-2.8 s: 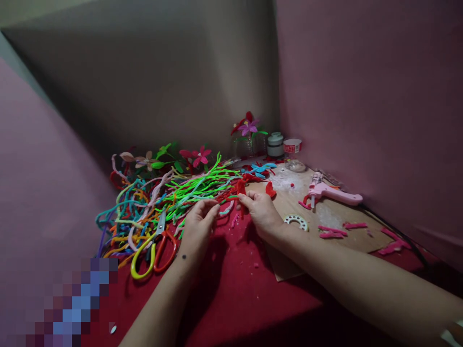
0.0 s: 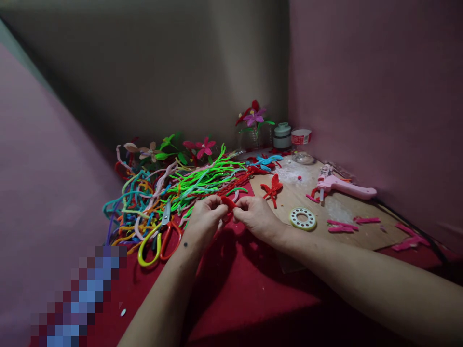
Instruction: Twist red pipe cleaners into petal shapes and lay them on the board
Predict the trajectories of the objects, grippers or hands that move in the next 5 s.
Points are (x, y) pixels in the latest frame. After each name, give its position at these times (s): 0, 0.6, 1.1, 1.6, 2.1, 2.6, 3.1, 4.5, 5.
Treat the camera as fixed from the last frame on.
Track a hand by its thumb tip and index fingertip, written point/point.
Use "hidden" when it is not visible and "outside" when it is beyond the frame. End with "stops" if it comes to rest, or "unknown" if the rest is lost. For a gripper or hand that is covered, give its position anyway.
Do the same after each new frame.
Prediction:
left hand: (230, 209)/(230, 211) (229, 210)/(231, 207) (233, 205)/(230, 208) (232, 209)/(229, 207) (233, 206)/(228, 206) (234, 206)/(230, 207) (232, 210)/(233, 216) (230, 197)/(231, 205) (236, 210)/(233, 208)

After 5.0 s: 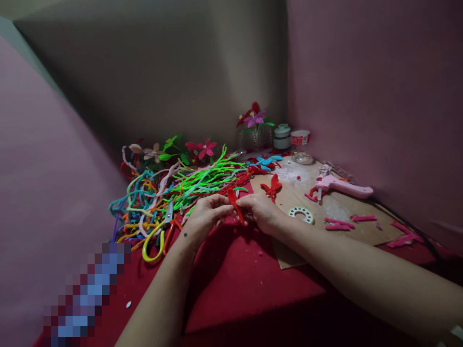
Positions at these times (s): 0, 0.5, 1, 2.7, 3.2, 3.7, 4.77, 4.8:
red pipe cleaner petal: (234, 202) (239, 204) (243, 199) (247, 193) (242, 191) (239, 196) stops
yellow and red scissors: (165, 231) (165, 231) (165, 231) (151, 220) (193, 226) (207, 244) (212, 242) (212, 242)
left hand: (235, 208)/(233, 206) (237, 209)/(236, 203) (222, 196)/(218, 194) (159, 240)/(149, 224) (201, 236)/(200, 213) (211, 240)/(220, 219) (209, 242)/(219, 227) (209, 242)/(219, 228)
right hand: (236, 206)/(237, 209) (233, 205)/(243, 209) (237, 197)/(243, 203) (239, 197)/(243, 196) (237, 195)/(242, 195) (236, 204)/(241, 204) (235, 208)/(236, 206) (235, 208)/(236, 206)

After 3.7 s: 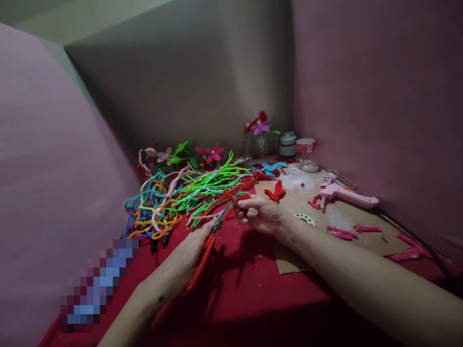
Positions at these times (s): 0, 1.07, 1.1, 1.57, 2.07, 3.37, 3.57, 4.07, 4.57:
red pipe cleaner petal: (242, 199) (240, 201) (240, 201) (237, 206) (235, 208) (235, 213) (241, 202) (244, 207) (237, 180)
yellow and red scissors: (210, 241) (215, 241) (215, 241) (216, 240) hidden (176, 231) stops
left hand: (214, 240)/(223, 221) (212, 241)/(222, 228) (212, 241)/(222, 229) (211, 247)/(215, 244) unknown
right hand: (239, 206)/(243, 206) (238, 210)/(239, 208) (237, 210)/(239, 208) (236, 212)/(239, 209) (232, 215)/(235, 216) (232, 215)/(239, 220) (235, 203)/(238, 206) (239, 195)/(241, 200) (227, 226)/(231, 234)

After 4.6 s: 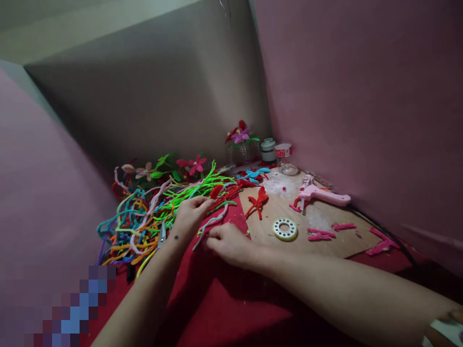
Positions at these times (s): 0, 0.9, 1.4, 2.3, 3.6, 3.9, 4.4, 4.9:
red pipe cleaner petal: (216, 193) (253, 201) stops
long red pipe cleaner: hidden (216, 205) (208, 204) (236, 194) (224, 225) (225, 231) (223, 234) (223, 225)
left hand: (216, 202)/(214, 209) (198, 220)/(197, 222) (186, 209)/(186, 211) (223, 227)/(224, 235) (217, 219)/(217, 224) (215, 218)/(214, 224) (210, 217)/(210, 222) (208, 218)/(211, 223)
right hand: (208, 242)/(214, 250) (204, 266)/(221, 268) (201, 269)/(220, 269) (234, 190)/(230, 199) (214, 208)/(214, 217) (215, 221)/(216, 216) (214, 220)/(216, 211) (214, 215)/(218, 219)

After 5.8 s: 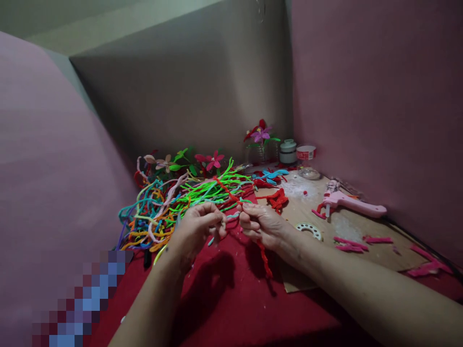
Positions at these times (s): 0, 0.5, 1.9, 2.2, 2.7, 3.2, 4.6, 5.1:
long red pipe cleaner: (250, 223) (247, 220) (204, 195) (253, 184) (266, 218) (262, 223) (257, 235) (253, 212)
left hand: (224, 216)/(220, 220) (168, 313)/(162, 323) (212, 231)/(216, 238) (257, 218)/(256, 230) (258, 242)/(255, 256) (256, 249)/(259, 264) (242, 278)/(241, 296) (249, 253)/(237, 228)
right hand: (241, 206)/(241, 209) (240, 206)/(242, 207) (267, 175)/(266, 175) (249, 188)/(249, 197) (280, 169)/(280, 172) (279, 170)/(282, 170) (295, 163)/(295, 171) (288, 174)/(292, 176)

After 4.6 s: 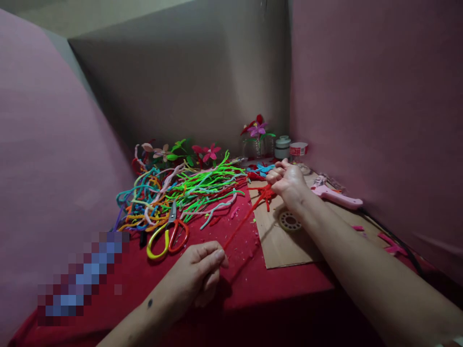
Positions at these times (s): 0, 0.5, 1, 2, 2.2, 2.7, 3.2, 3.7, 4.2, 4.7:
long red pipe cleaner: (245, 220) (243, 200) (232, 199) (237, 207) (233, 212) (234, 210) (218, 199) (216, 199) (215, 199) (213, 193)
left hand: (227, 253)/(226, 269) (234, 231)/(227, 212) (231, 198)/(239, 198) (214, 195)/(220, 195) (219, 183)/(219, 180) (227, 181)/(231, 182) (205, 179)/(203, 179) (201, 181)/(201, 182) (201, 179)/(201, 182) (205, 179)/(204, 177)
right hand: (286, 157)/(285, 164) (279, 168)/(282, 169) (261, 176)/(265, 179) (260, 163)/(250, 175) (240, 174)/(236, 186) (228, 186)/(230, 200) (226, 207)/(225, 211) (231, 189)/(219, 208) (224, 204)/(220, 216) (221, 203)/(231, 214)

